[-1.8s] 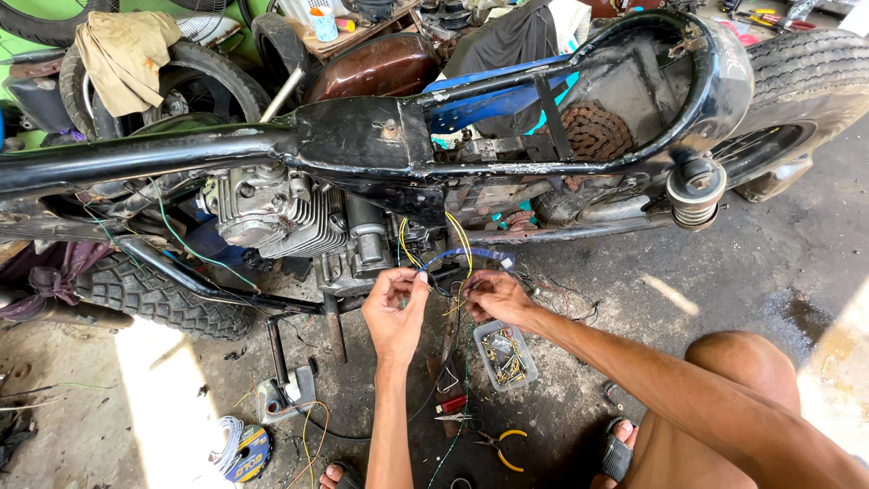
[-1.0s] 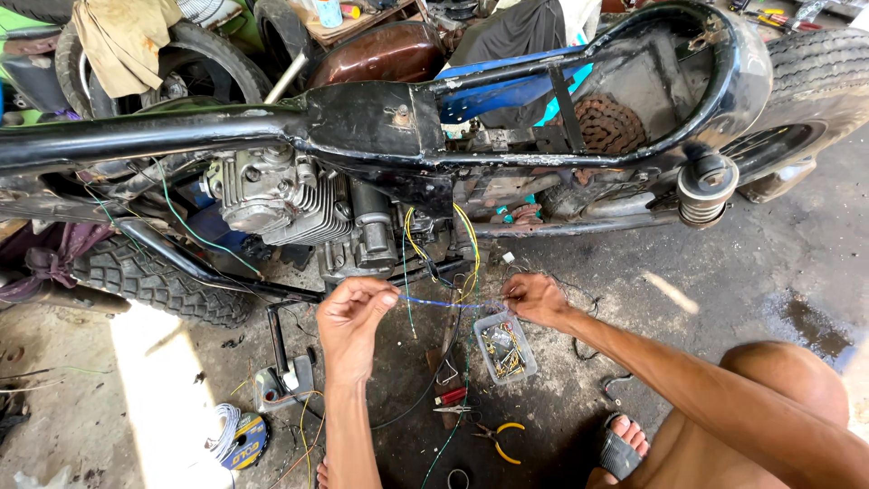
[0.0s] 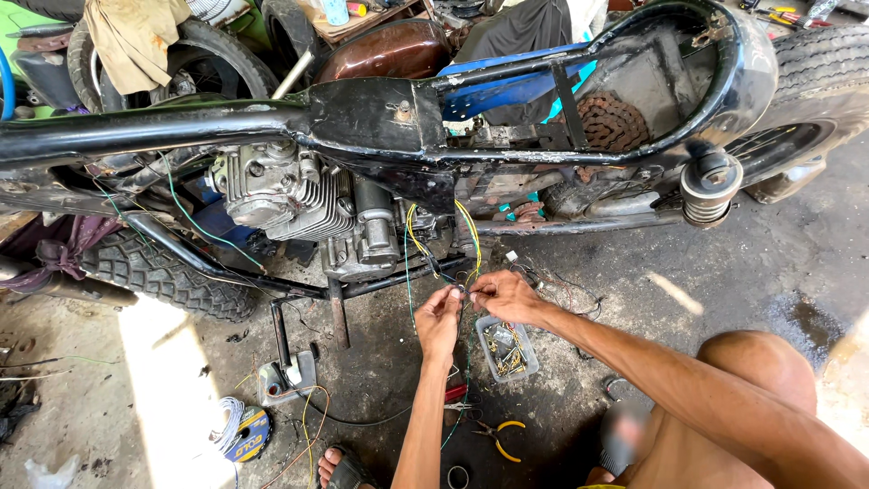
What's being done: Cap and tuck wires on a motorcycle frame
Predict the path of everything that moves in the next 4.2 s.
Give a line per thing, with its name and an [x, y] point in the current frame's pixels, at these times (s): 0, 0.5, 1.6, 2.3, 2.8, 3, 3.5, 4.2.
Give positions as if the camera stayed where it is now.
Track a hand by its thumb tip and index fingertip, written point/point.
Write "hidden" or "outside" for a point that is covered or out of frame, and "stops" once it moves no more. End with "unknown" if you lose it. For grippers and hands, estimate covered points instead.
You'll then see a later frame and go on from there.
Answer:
blue wire with white marks: hidden hidden [488, 251] [478, 248] [506, 186] [493, 191] [487, 199] [480, 199]
pair of yellow wires: [477, 247] [474, 243] [475, 236] [475, 236] [475, 236] [475, 236] [459, 212] [465, 210]
black-sleeved wire harness: [433, 265] [430, 263] [399, 264] [421, 247] stops
left hand: [458, 291]/[458, 286] [462, 289]/[454, 288] [419, 287]/[417, 287] [448, 287]/[446, 286] [436, 292]/[434, 290] [482, 244]/[468, 241] [470, 214]/[480, 207] [478, 209]/[480, 195]
right hand: [476, 297]/[470, 296] [475, 300]/[468, 299] [563, 214]/[565, 212] [496, 278]/[494, 281] [522, 199]/[513, 193] [509, 197]/[503, 198] [502, 201]/[495, 204] [496, 203]/[488, 206]

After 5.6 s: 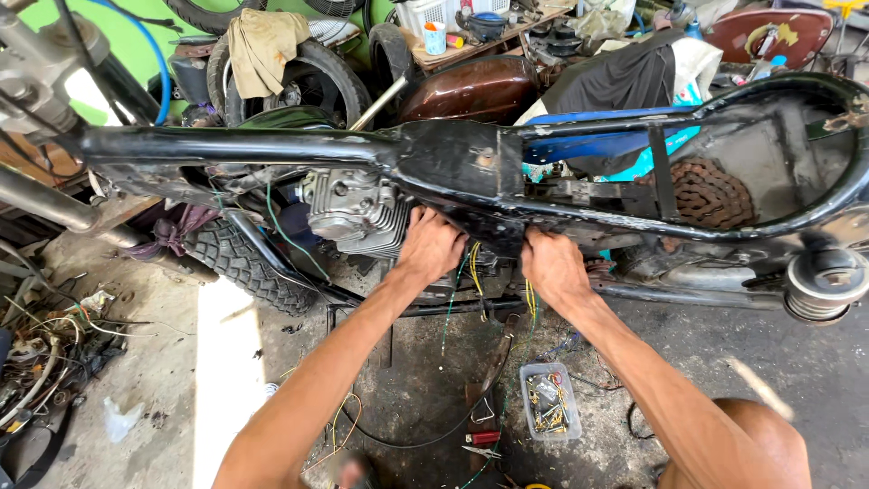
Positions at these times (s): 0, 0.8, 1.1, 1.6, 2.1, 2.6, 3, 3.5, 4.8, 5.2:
blue wire with white marks: hidden [561, 328] [565, 337] [571, 354] [549, 347] [557, 350] [587, 351] [627, 368] [554, 275] [549, 271]
left hand: [463, 242]/[462, 231] [468, 240]/[468, 223] [469, 243]/[466, 227] [467, 245]/[466, 230] [468, 246]/[466, 235] [467, 245]/[467, 234] [463, 240]/[466, 232] [471, 235]/[469, 230] [455, 266]/[457, 251] [466, 310]/[465, 309]
right hand: [529, 247]/[528, 247] [534, 246]/[543, 254] [550, 250]/[556, 257] [545, 252]/[551, 253] [545, 254]/[552, 258] [541, 257]/[551, 251] [541, 254]/[553, 253] [534, 258]/[546, 263] [558, 287]/[554, 277] [588, 311]/[579, 297]

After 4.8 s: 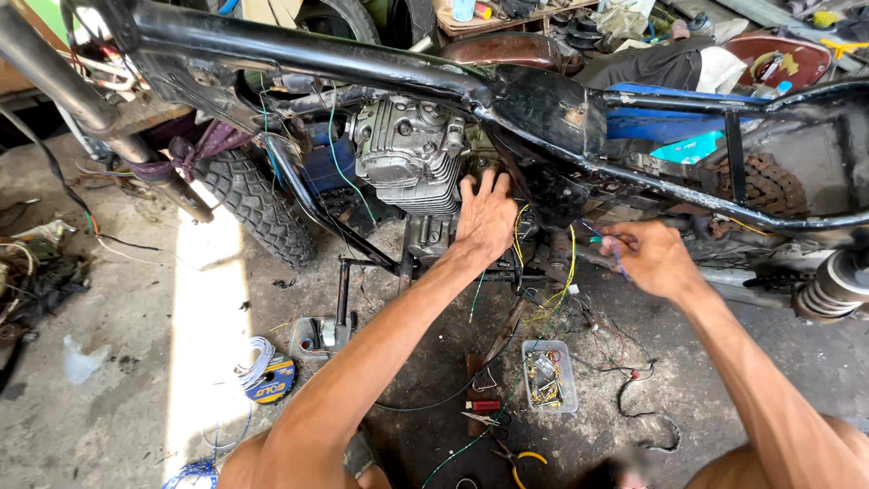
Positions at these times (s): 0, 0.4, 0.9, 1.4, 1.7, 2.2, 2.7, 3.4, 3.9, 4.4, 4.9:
blue wire with white marks: [604, 240] [603, 237] [599, 238] [593, 237] [599, 234] [604, 229] [540, 238] [594, 226] [601, 229] [562, 240] [563, 231]
pair of yellow wires: [570, 268] [570, 268] [570, 268] [570, 268] [570, 268] [570, 268] [570, 268] [570, 268] [589, 265] [576, 260] [564, 258]
left hand: [501, 230]/[504, 216] [510, 274]/[507, 273] [527, 280]/[525, 279] [511, 267]/[513, 269] [525, 255]/[525, 256] [546, 259]/[541, 256] [538, 262]/[539, 258] [520, 266]/[520, 265] [519, 263]/[517, 262] stops
right hand: [609, 251]/[602, 243] [637, 275]/[625, 262] [613, 279]/[615, 259] [590, 284]/[591, 275] [616, 271]/[602, 269] [611, 245]/[607, 238] [539, 251]/[534, 246] [572, 249]/[574, 245] [582, 232]/[574, 240] [607, 236]/[585, 239] [564, 254]/[566, 253]

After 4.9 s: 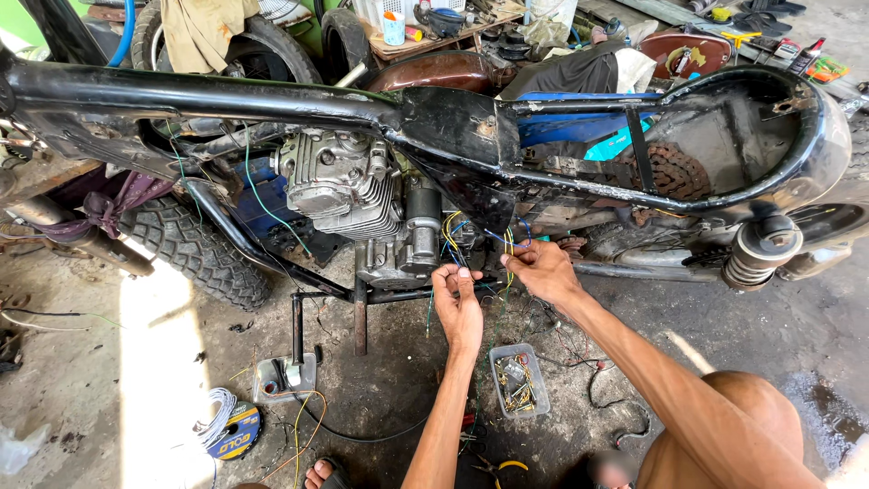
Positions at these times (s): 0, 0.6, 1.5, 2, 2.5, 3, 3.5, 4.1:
blue wire with white marks: [497, 238] [496, 222] [484, 203] stops
pair of yellow wires: [509, 262] [538, 274] [577, 226] [586, 229] [601, 238] [609, 220] [607, 213] [611, 212]
black-sleeved wire harness: [455, 253] [456, 253] [451, 240] [454, 236] [448, 235] [461, 242] [464, 250] [464, 256]
left hand: [461, 272]/[460, 269] [462, 269]/[461, 267] [453, 248]/[452, 247] [458, 245]/[453, 242] [445, 236]/[443, 234] [467, 253]/[462, 251] [482, 265]/[469, 260] [482, 278]/[464, 264]
right hand: [507, 259]/[510, 258] [534, 238]/[525, 242] [586, 228]/[575, 239] [602, 234]/[598, 243] [625, 248]/[616, 244] [633, 229]/[626, 223] [632, 223]/[624, 220] [636, 217]/[629, 219]

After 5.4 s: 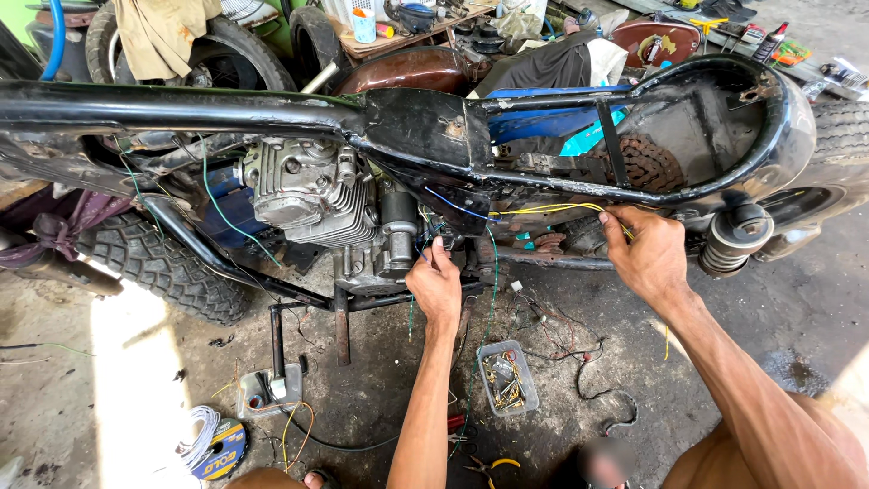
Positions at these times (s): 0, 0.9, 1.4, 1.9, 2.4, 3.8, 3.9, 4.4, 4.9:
blue wire with white marks: [455, 206] [455, 206] [455, 206] [455, 206] [455, 206] [455, 206] [455, 206] [462, 205] [550, 201]
pair of yellow wires: [584, 206] [574, 215] [571, 224] [564, 222] [576, 217] [599, 214] [576, 225] [553, 246] [529, 268]
black-sleeved wire harness: [436, 236] [431, 233] [429, 220] [429, 218] [426, 223] [432, 232] stops
left hand: [440, 241]/[447, 256] [424, 228]/[442, 251] [436, 241]/[420, 216] [440, 245]/[421, 217] [431, 243]/[424, 231] [427, 239]/[428, 240] [426, 238]/[425, 239] [430, 237]/[430, 238] [431, 236]/[420, 239]
right hand: [610, 215]/[603, 214] [605, 221]/[610, 227] [612, 232]/[607, 232] [609, 225]/[599, 226] [607, 219]/[616, 234] [639, 227]/[634, 222] [615, 235]/[615, 225] [492, 232]/[486, 235] [546, 227]/[540, 238]

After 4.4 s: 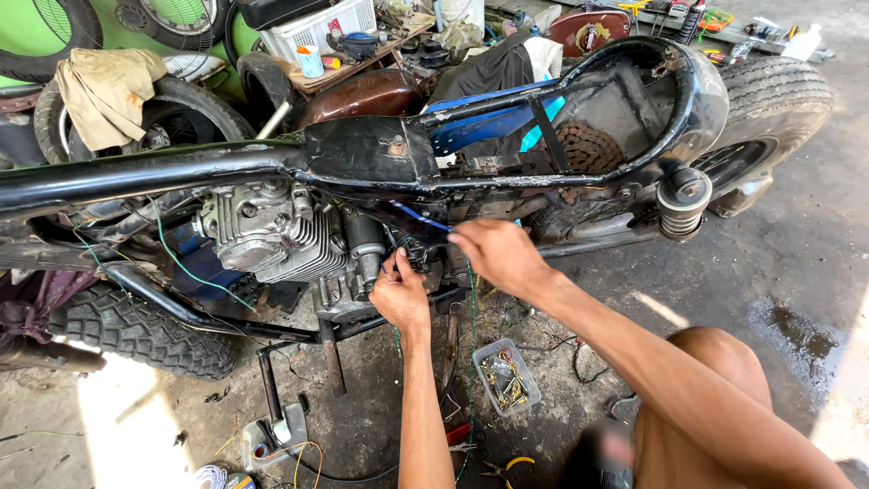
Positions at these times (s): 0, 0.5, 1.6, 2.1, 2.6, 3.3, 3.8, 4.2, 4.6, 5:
blue wire with white marks: [424, 219] [504, 200] [544, 201] [553, 227] [561, 220] [551, 226] [527, 228] [544, 231] [524, 242] [503, 240]
pair of yellow wires: [511, 242] [492, 267] stops
black-sleeved wire harness: [402, 247] [400, 249] [401, 249] [413, 261] [408, 253] [407, 258] [406, 254] [409, 254] [409, 256] [415, 268]
left hand: [402, 254]/[403, 255] [402, 253]/[393, 257] [406, 252]/[391, 253] [428, 273]/[415, 266] [399, 274]/[396, 268] [397, 279]/[388, 270] [403, 269]/[393, 267] [390, 263]/[391, 267] [386, 285]/[386, 290] [418, 297]/[419, 295]
right hand: [456, 238]/[453, 242] [505, 225]/[503, 237] [525, 232]/[517, 234] [529, 259]/[521, 255] [538, 246]/[534, 242] [538, 254]/[532, 252] [518, 255]/[514, 258] [515, 254]/[507, 249] [512, 255]/[503, 245] [515, 247]/[505, 240]

